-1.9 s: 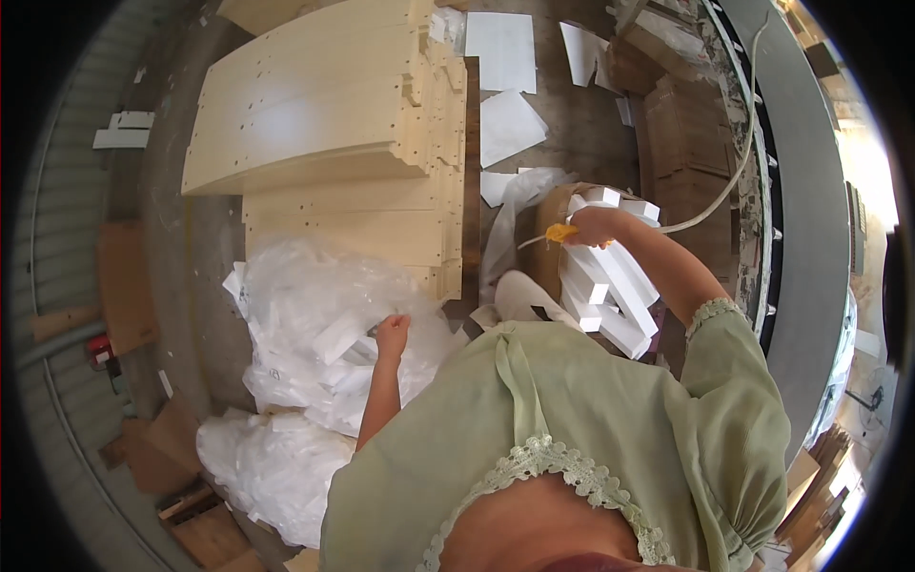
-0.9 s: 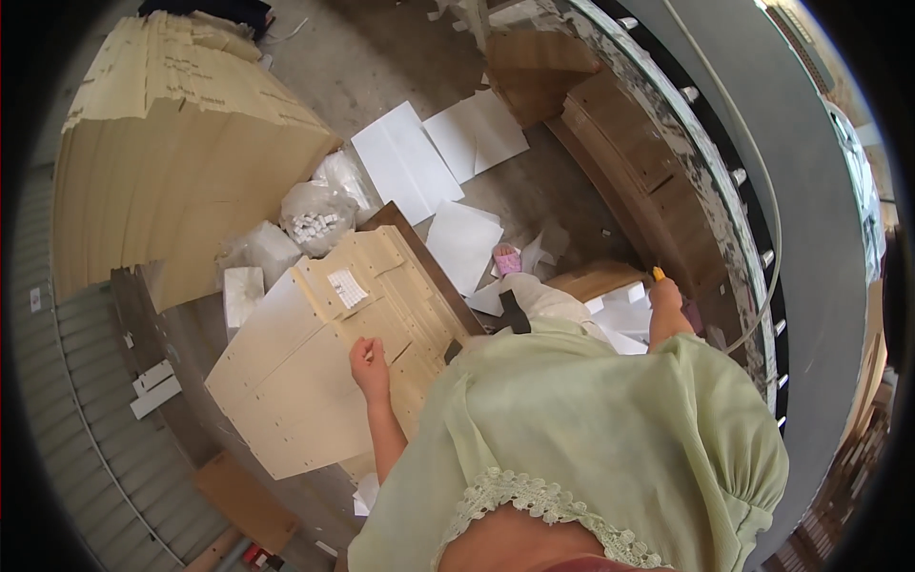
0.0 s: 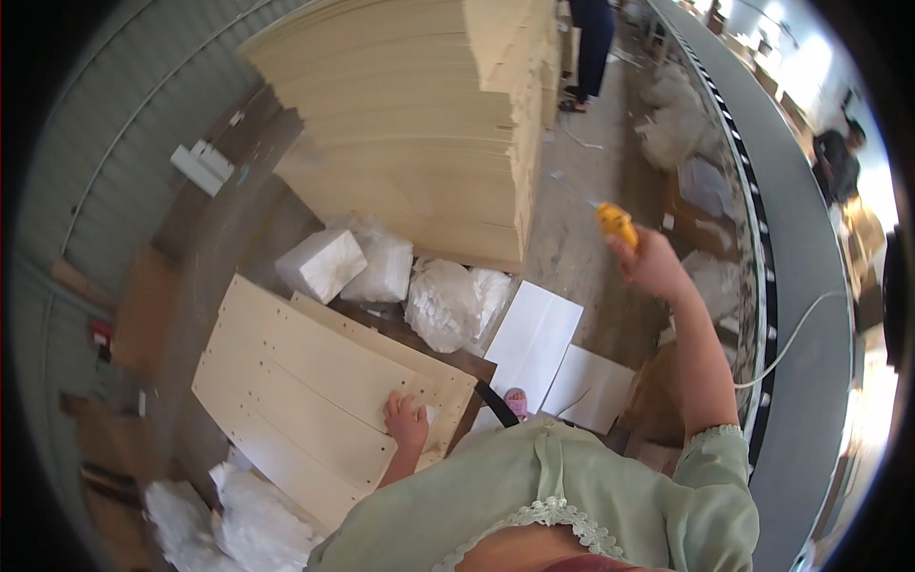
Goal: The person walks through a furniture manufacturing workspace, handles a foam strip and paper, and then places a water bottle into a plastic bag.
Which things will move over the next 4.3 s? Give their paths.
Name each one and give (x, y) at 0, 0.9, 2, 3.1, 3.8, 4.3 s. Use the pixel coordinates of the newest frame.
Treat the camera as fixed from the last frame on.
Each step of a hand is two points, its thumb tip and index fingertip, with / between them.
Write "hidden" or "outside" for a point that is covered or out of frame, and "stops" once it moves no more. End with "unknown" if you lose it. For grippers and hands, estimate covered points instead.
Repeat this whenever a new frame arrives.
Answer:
yellow air blow gun with hose: (616, 225) (414, 105) (723, 23) (616, 5) outside outside
left hand: (422, 409)/(413, 397) (470, 417)/(465, 416) (569, 324)/(563, 323) (579, 116)/(576, 114) (596, 59)/(593, 58) (585, 38)/(583, 38)
right hand: (612, 242)/(622, 252) (423, 114)/(440, 110) (721, 31)/(727, 44) (615, 9)/(627, 20) outside outside

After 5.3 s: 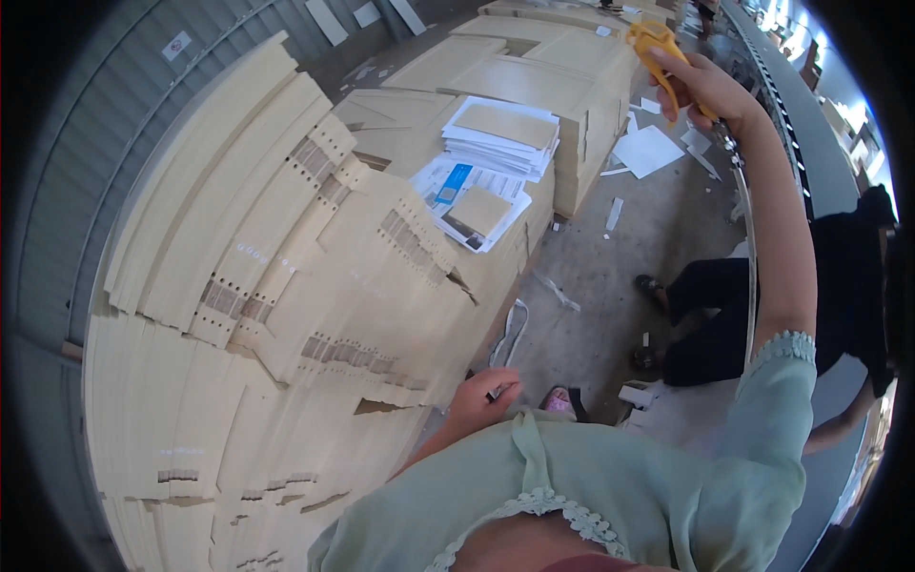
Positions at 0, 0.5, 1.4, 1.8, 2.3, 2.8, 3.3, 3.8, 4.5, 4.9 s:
yellow air blow gun with hose: (655, 46) (669, 105) (480, 88) (540, 61) (639, 70) (638, 83) (635, 46) (655, 27) (688, 75) (702, 95)
left hand: (509, 391)/(509, 382) (559, 237)/(553, 227) (539, 164)/(524, 148) (534, 161)/(516, 147) (523, 156)/(505, 145) (605, 117)/(598, 112) (608, 108)/(602, 105) (620, 81)/(615, 79) (671, 78)/(666, 78) (675, 77)/(671, 78)
right hand: (647, 56)/(656, 87) (658, 108)/(672, 129) (483, 94)/(497, 101) (537, 63)/(548, 73) (633, 69)/(641, 83) (641, 88)/(651, 95) (634, 47)/(641, 55) (653, 28)/(660, 35) (685, 76)/(690, 82) (699, 95)/(702, 101)

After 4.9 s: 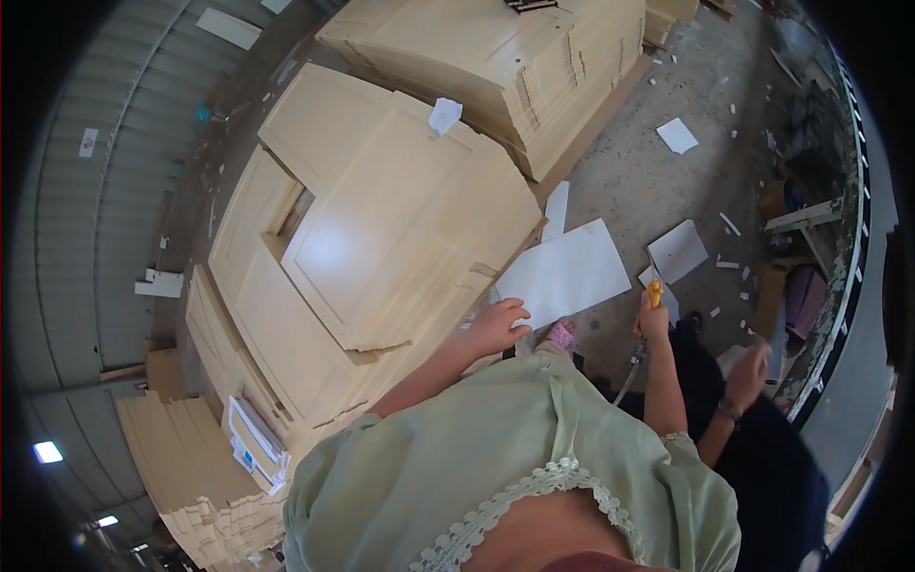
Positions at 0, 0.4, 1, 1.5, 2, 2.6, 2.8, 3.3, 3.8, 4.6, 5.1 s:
yellow air blow gun with hose: (655, 293) (585, 349) (635, 427) (582, 491) (603, 447) (588, 433) (603, 417) (607, 387) (703, 346) (784, 154) (777, 30)
small crumpled white paper: (445, 116) (445, 116) (445, 116) (445, 116) (416, 129) (536, 247) (544, 317) hidden hidden hidden hidden
left hand: (528, 331)/(527, 318) (509, 333)/(508, 323) (461, 309)/(466, 292) (462, 143)/(437, 136) (427, 134)/(421, 138) (550, 262)/(545, 242) (569, 301)/(570, 289) (493, 319)/(487, 320) (538, 316)/(530, 316) (658, 125)/(651, 128) (660, 103)/(651, 107)
right hand: (644, 292)/(640, 313) (579, 352)/(588, 372) (625, 420)/(616, 432) (570, 486)/(561, 494) (591, 444)/(585, 454) (575, 431)/(569, 441) (588, 414)/(579, 426) (597, 391)/(594, 400) (692, 348)/(691, 356) (779, 154)/(778, 166) (774, 30)/(779, 42)

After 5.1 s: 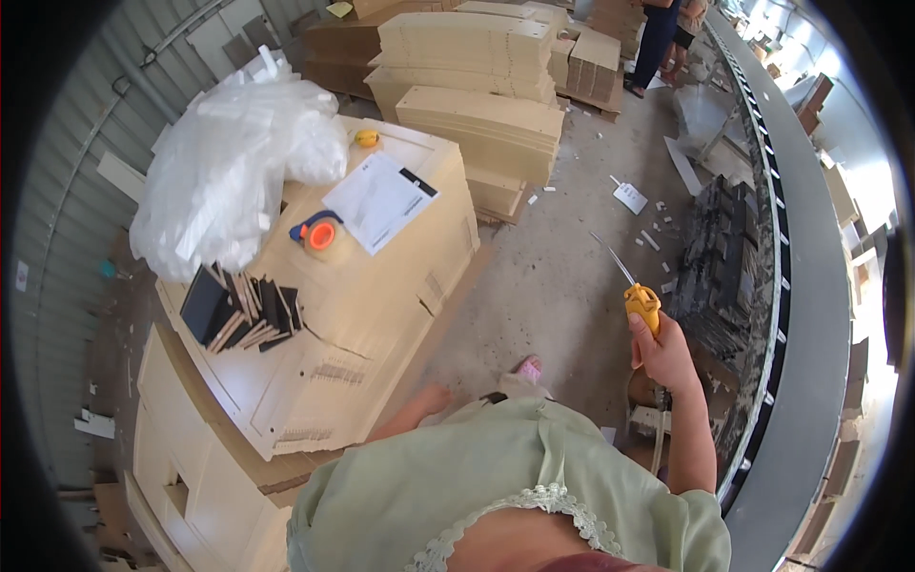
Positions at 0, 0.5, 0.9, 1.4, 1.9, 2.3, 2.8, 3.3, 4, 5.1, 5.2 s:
yellow air blow gun with hose: (643, 306) (682, 222) (716, 112) (640, 32) (642, 127) (665, 99) (657, 79) (682, 132) (757, 187) (748, 532) (749, 526)
left hand: (453, 397)/(445, 400) (534, 297)/(530, 297) (550, 260)/(544, 260) (500, 234)/(495, 238) (546, 210)/(540, 215) (592, 185)/(585, 189) (596, 163)/(590, 169) (656, 154)/(664, 161) (740, 187)/(739, 202) (745, 524)/(747, 519) (744, 520)/(751, 516)
right hand: (633, 319)/(636, 336) (675, 228)/(677, 240) (710, 115)/(714, 130) (634, 34)/(647, 51) (637, 125)/(639, 141) (660, 98)/(662, 111) (653, 77)/(653, 88) (675, 124)/(677, 137) (671, 316)/(659, 322) (481, 402)/(479, 394) (481, 390)/(480, 384)

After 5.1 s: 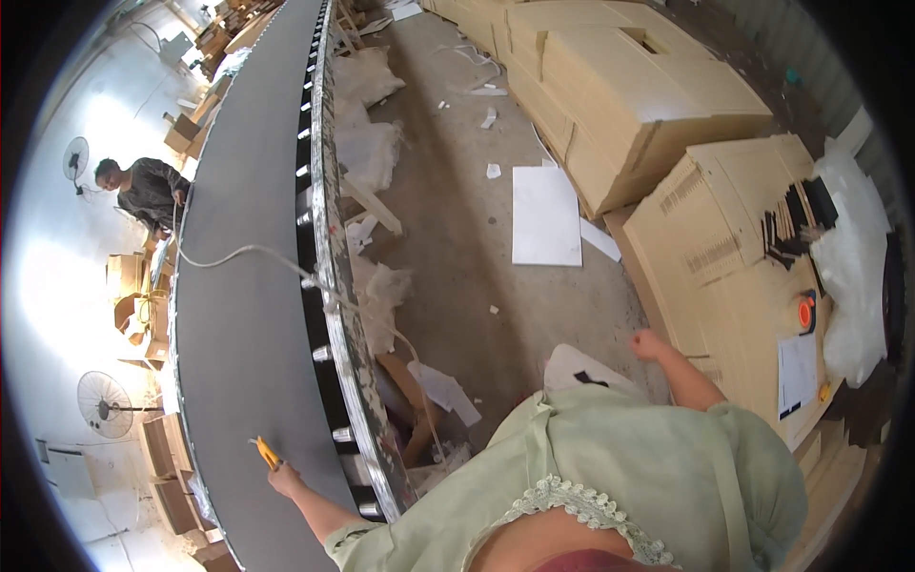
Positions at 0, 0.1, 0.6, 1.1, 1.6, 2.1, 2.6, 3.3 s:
left hand: (282, 460)/(282, 465) (286, 462)/(280, 469) (299, 293)/(296, 295) (379, 108)/(378, 110) (409, 76)/(410, 79) (362, 98)/(359, 105) (385, 19)/(384, 21) (360, 26)/(359, 30)
right hand: (630, 346)/(635, 349) (633, 352)/(635, 355) (551, 210)/(557, 214) (518, 160)/(526, 163) (508, 85)/(515, 89) (447, 32)/(450, 34) (458, 22)/(462, 24) (418, 2)/(420, 3)

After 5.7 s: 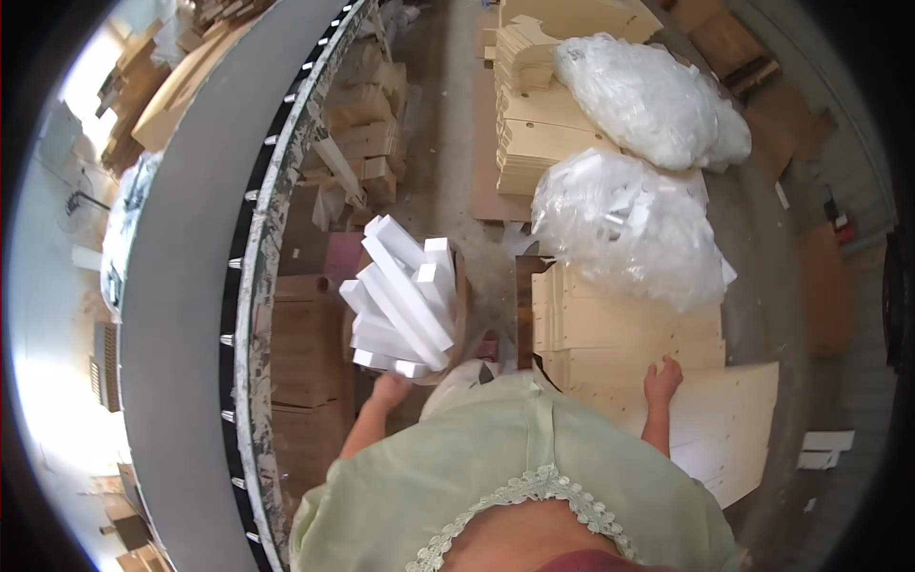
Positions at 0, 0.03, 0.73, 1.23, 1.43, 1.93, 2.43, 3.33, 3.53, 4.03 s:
left hand: (413, 388)/(409, 385) (412, 367)/(408, 364) (370, 323)/(369, 326) (378, 169)/(375, 172) (379, 154)/(376, 155) (356, 71)/(356, 70) (394, 75)/(392, 78) (421, 19)/(421, 21) (424, 7)/(424, 8) (417, 6)/(415, 8)
right hand: (654, 369)/(665, 361) (654, 357)/(664, 348) (573, 182)/(574, 177) (554, 162)/(556, 164) (543, 151)/(545, 153) (496, 126)/(501, 129) (483, 104)/(483, 109) (492, 51)/(497, 56) (487, 20)/(488, 23) (490, 14)/(491, 16)

